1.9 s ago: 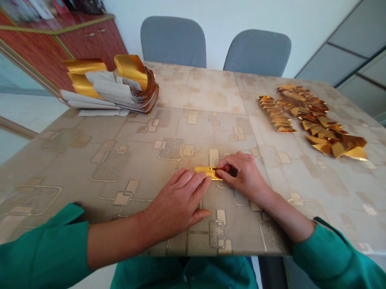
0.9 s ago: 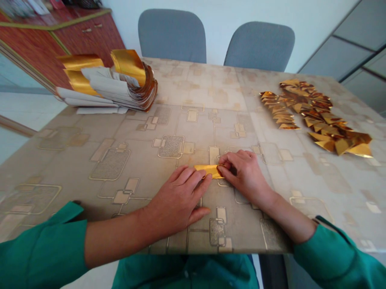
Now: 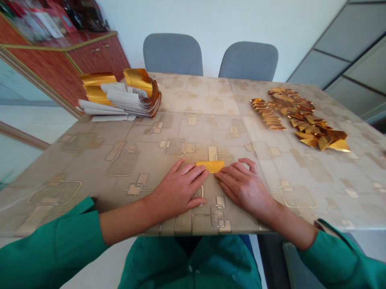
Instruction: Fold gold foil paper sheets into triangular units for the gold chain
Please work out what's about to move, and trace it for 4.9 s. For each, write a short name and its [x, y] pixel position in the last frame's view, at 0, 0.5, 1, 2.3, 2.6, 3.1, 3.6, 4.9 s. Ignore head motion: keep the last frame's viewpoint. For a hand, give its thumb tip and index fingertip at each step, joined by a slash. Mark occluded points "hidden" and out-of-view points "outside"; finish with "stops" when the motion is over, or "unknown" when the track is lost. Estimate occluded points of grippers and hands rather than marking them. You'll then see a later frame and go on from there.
left hand: [206, 200]/[207, 174] [199, 200]/[200, 175] [194, 192]/[198, 175] [203, 173]/[200, 173] [205, 177]/[200, 170] [198, 167]/[200, 162] [202, 172]/[200, 173] [197, 167]/[192, 170]
right hand: [222, 179]/[216, 177] [218, 183]/[214, 176] [227, 180]/[223, 178] [214, 169]/[215, 166] [217, 169]/[220, 166] [214, 170]/[214, 173] [215, 171]/[217, 175] [214, 166]/[218, 169]

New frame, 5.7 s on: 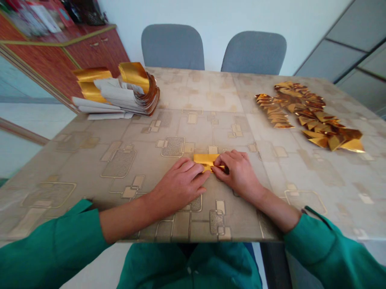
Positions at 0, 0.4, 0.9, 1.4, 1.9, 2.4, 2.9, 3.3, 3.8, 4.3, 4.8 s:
gold foil paper sheet: [207, 162] [209, 164] [209, 163] [210, 163] [210, 166] [213, 170] [212, 168] [212, 171] [213, 175] stops
left hand: [205, 188]/[208, 175] [204, 194]/[209, 175] [200, 193]/[202, 175] [192, 192]/[196, 176] [199, 177]/[200, 172] [200, 183]/[205, 178] [202, 187]/[205, 178] [196, 180]/[195, 180] [203, 196]/[209, 179] [203, 195]/[208, 181] [210, 196]/[209, 182]
right hand: [215, 166]/[218, 168] [221, 167]/[222, 166] [222, 179]/[219, 174] [229, 178]/[225, 174] [216, 160]/[218, 164] [222, 159]/[221, 160] [218, 169]/[219, 172] [220, 172]/[217, 175] [219, 178]/[216, 177] [240, 183]/[226, 173] [217, 196]/[215, 181]

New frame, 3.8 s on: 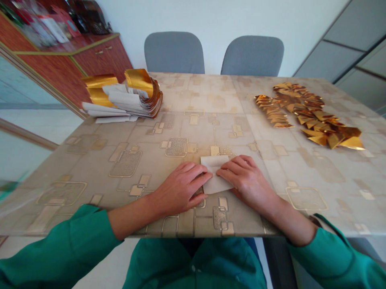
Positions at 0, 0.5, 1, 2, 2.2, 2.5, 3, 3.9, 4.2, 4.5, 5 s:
gold foil paper sheet: [215, 173] [217, 175] [216, 173] [216, 175] [217, 177] [218, 178] [219, 179] [211, 180] stops
left hand: [206, 193]/[211, 177] [206, 193]/[211, 179] [213, 193]/[212, 180] [208, 169]/[213, 163] [212, 174]/[215, 169] [212, 186]/[216, 176] [212, 192]/[215, 177] [209, 208]/[212, 198] [208, 199]/[207, 197] [210, 192]/[207, 193] [210, 188]/[207, 191]
right hand: [222, 176]/[218, 175] [242, 180]/[228, 172] [219, 193]/[217, 179] [221, 189]/[218, 188] [221, 189]/[218, 188] [224, 187]/[217, 184] [227, 175]/[223, 165] [220, 191]/[214, 190] [218, 200]/[215, 194] [218, 198]/[218, 198] [218, 194]/[220, 199]

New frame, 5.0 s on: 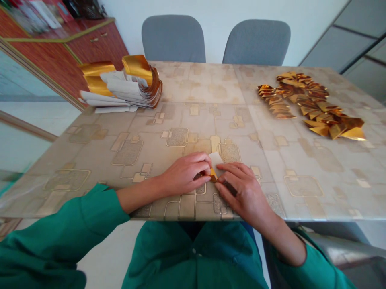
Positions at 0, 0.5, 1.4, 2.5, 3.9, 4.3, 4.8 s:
left hand: [211, 176]/[207, 179] [209, 175]/[205, 177] [207, 173]/[207, 168] [210, 178]/[206, 179] [209, 173]/[207, 174] [207, 177]/[208, 178] [203, 184]/[211, 176]
right hand: [218, 182]/[220, 186] [218, 178]/[222, 187] [219, 179]/[223, 182] [217, 178]/[218, 179] [218, 179]/[214, 170] [219, 174]/[217, 176] [216, 169]/[220, 171]

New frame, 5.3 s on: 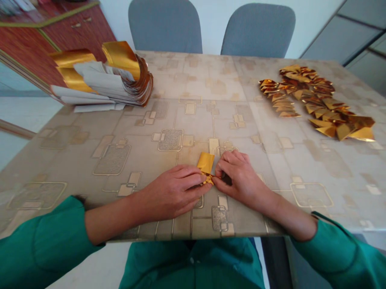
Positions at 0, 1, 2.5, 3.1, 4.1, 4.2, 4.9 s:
left hand: [200, 196]/[210, 188] [200, 197]/[211, 189] [194, 181]/[202, 171] [194, 174]/[195, 169] [201, 177]/[199, 176] [205, 183]/[199, 179] [210, 189]/[201, 179]
right hand: [214, 176]/[220, 180] [227, 173]/[221, 167] [208, 180]/[202, 160] [220, 172]/[214, 157] [218, 189]/[214, 181] [218, 189]/[214, 180] [214, 183]/[214, 178]

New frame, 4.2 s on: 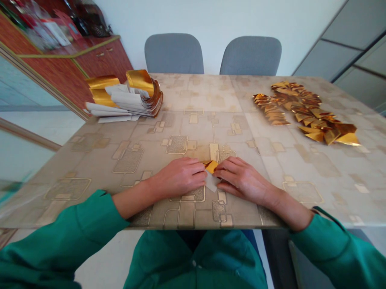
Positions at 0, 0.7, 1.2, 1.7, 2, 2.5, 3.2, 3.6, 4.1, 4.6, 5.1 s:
gold foil paper sheet: [212, 173] [212, 174] [212, 174] [212, 169] [211, 169] [210, 169] [209, 168] [208, 170] [208, 169] [209, 171] [209, 191]
left hand: [206, 181]/[202, 178] [211, 186]/[203, 178] [211, 188]/[202, 179] [210, 178]/[205, 178] [206, 178]/[202, 180] [205, 178]/[203, 179] [209, 184]/[213, 180] [197, 188]/[206, 184] [210, 188]/[213, 183] [204, 190]/[207, 185] [201, 208]/[206, 206]
right hand: [218, 186]/[214, 179] [214, 181]/[214, 177] [216, 181]/[218, 181] [215, 179]/[220, 181] [214, 176]/[219, 178] [214, 177]/[218, 178] [217, 176]/[219, 181] [218, 176]/[220, 182] [217, 177]/[215, 178] [216, 184]/[214, 183] [214, 225]/[209, 209]

